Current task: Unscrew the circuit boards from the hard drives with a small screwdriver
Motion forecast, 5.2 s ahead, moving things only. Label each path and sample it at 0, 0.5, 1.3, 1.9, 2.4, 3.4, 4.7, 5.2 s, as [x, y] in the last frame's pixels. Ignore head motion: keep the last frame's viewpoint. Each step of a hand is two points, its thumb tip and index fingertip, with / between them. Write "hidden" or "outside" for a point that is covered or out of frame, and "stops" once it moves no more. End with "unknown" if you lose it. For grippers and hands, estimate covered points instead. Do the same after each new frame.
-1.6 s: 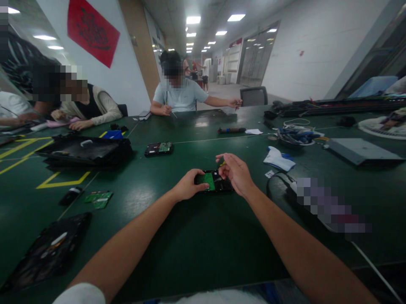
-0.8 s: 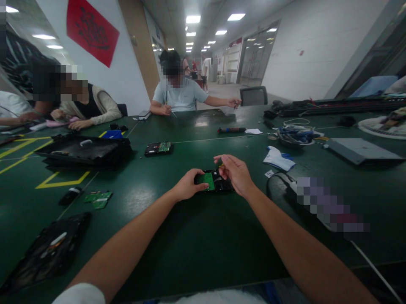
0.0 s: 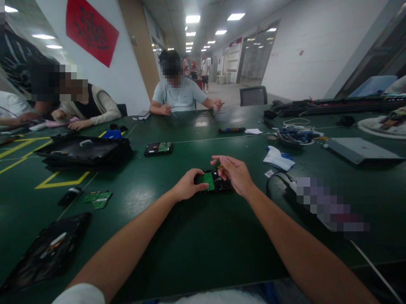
right hand: [220, 158]/[212, 158] [222, 156]/[216, 160] [220, 156]/[219, 160] [225, 158]/[226, 155] [221, 163]/[222, 154] [219, 165]/[219, 149] stops

